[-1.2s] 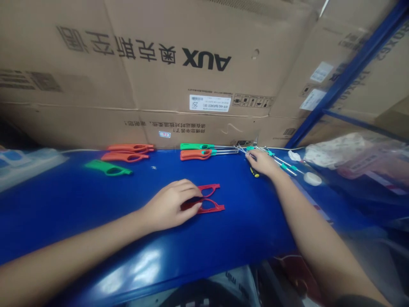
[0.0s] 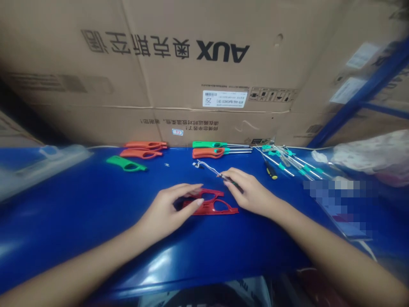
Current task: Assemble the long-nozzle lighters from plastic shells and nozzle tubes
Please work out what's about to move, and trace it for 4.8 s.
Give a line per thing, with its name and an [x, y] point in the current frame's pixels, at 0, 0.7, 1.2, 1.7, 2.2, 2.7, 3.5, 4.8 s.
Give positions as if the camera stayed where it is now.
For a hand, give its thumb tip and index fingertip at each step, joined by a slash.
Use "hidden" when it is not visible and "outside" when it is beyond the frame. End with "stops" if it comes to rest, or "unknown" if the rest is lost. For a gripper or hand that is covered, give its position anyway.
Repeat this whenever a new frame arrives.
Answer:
metal nozzle tube with green collar and wires: [231, 182] [213, 201] [215, 200] [216, 203] [213, 207] [217, 201] [216, 202] [237, 190]
left hand: [203, 201]/[205, 188] [204, 197]/[206, 198] [199, 191]/[200, 193] [201, 192]/[202, 193] [206, 199]/[207, 202] [203, 196]/[203, 197] [204, 196]/[209, 200] [199, 191]/[197, 184]
right hand: [226, 183]/[218, 181] [210, 207]/[201, 206] [212, 203]/[205, 204] [212, 204]/[202, 206] [213, 204]/[209, 215] [213, 207]/[211, 211] [212, 206]/[213, 213] [221, 190]/[239, 199]

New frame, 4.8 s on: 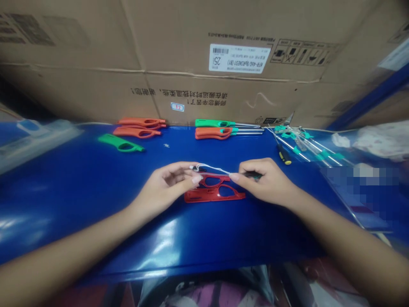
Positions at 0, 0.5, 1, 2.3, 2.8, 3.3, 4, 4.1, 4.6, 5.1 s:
metal nozzle tube with green collar and wires: [249, 177] [250, 174] [251, 179] [244, 181] [251, 185] [243, 189] [237, 191] [239, 191] [235, 194] [232, 195]
red plastic lighter shell half: [212, 194] [212, 194] [211, 195] [208, 191] [208, 193] [209, 192] [209, 191] [208, 191] [205, 189] [204, 190]
left hand: [204, 177]/[201, 168] [206, 193]/[208, 184] [204, 201]/[208, 196] [205, 191]/[211, 185] [209, 193]/[218, 187] [209, 190]/[214, 187] [209, 189]/[215, 188] [208, 189]/[215, 188] [204, 185]/[211, 185] [203, 186]/[209, 186]
right hand: [230, 176]/[249, 186] [235, 176]/[254, 184] [237, 185]/[258, 188] [234, 188]/[248, 186] [239, 192]/[253, 193] [244, 188]/[254, 196] [255, 192]/[250, 196] [256, 192]/[250, 196] [252, 195]/[248, 200] [242, 197]/[243, 202]

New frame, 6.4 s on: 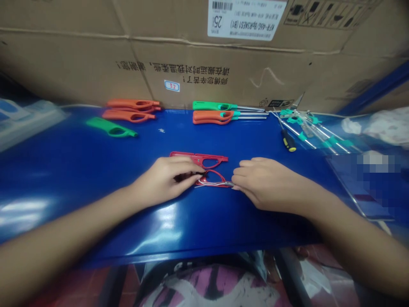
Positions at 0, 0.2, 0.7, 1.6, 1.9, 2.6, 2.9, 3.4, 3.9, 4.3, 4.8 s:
metal nozzle tube with green collar and wires: [230, 184] [229, 184] [231, 186] [229, 183] [229, 182] [231, 176] [237, 172] [241, 172] [240, 171] [241, 172] [244, 175]
left hand: [200, 177]/[207, 174] [199, 177]/[207, 173] [199, 177]/[206, 174] [197, 175]/[204, 173] [195, 175]/[203, 175] [198, 180]/[204, 179] [197, 178]/[200, 174] [198, 179]/[200, 181] [198, 181]/[201, 180] [198, 180]/[201, 176] [197, 179]/[202, 180]
right hand: [235, 187]/[241, 191] [235, 187]/[240, 191] [237, 189]/[245, 195] [227, 182]/[234, 180] [224, 181]/[224, 183] [227, 174]/[227, 175] [221, 184]/[215, 180] [212, 185]/[207, 181] [213, 182]/[212, 181] [217, 174]/[219, 172] [214, 178]/[210, 175]

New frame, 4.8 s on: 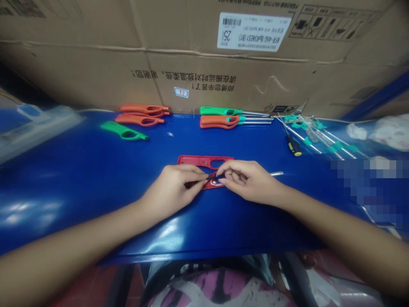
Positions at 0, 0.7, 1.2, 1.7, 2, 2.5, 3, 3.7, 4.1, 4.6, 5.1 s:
left hand: [206, 181]/[211, 182] [203, 194]/[207, 177] [203, 186]/[213, 173] [205, 187]/[213, 179] [202, 187]/[216, 178] [201, 188]/[221, 185] [203, 187]/[221, 185] [201, 188]/[222, 185] [201, 188]/[222, 186] [200, 189]/[222, 185] [201, 189]/[225, 184]
right hand: [222, 181]/[219, 178] [224, 182]/[215, 177] [224, 176]/[223, 182] [228, 174]/[229, 180] [232, 180]/[231, 184] [231, 181]/[225, 185] [231, 183]/[227, 186] [232, 181]/[225, 184] stops

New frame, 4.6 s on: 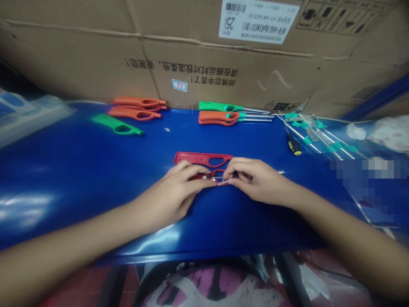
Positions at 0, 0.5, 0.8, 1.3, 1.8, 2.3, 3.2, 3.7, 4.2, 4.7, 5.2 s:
metal nozzle tube with green collar and wires: [248, 178] [248, 178] [248, 178] [249, 179] [249, 180] [250, 179] [261, 179] stops
left hand: [198, 188]/[220, 184] [198, 187]/[223, 183] [198, 187]/[223, 184] [197, 188]/[221, 186] [197, 188]/[221, 186] [202, 188]/[219, 182] [200, 187]/[213, 180] stops
right hand: [230, 180]/[225, 182] [229, 180]/[224, 182] [230, 181]/[224, 183] [230, 179]/[226, 184] [228, 180]/[226, 185] [230, 177]/[225, 177] [299, 131]/[290, 126] [299, 133]/[294, 125] [300, 132]/[293, 123] [302, 135]/[296, 131] [305, 132]/[305, 132]

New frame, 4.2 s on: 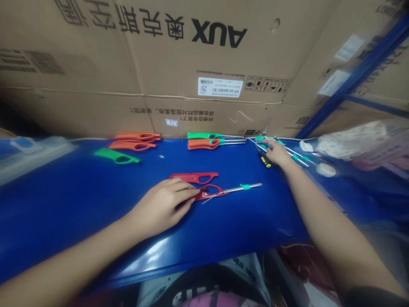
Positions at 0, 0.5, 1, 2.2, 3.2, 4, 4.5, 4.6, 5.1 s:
red plastic lighter shell half: [200, 194] [201, 194] [201, 193] [199, 195] [195, 198] stops
small green plastic trigger: hidden hidden hidden [212, 189] [206, 193] stops
right hand: [268, 150]/[262, 144] [269, 152]/[265, 150] [271, 150]/[271, 150] [219, 189]/[219, 189] [213, 195]/[215, 198] stops

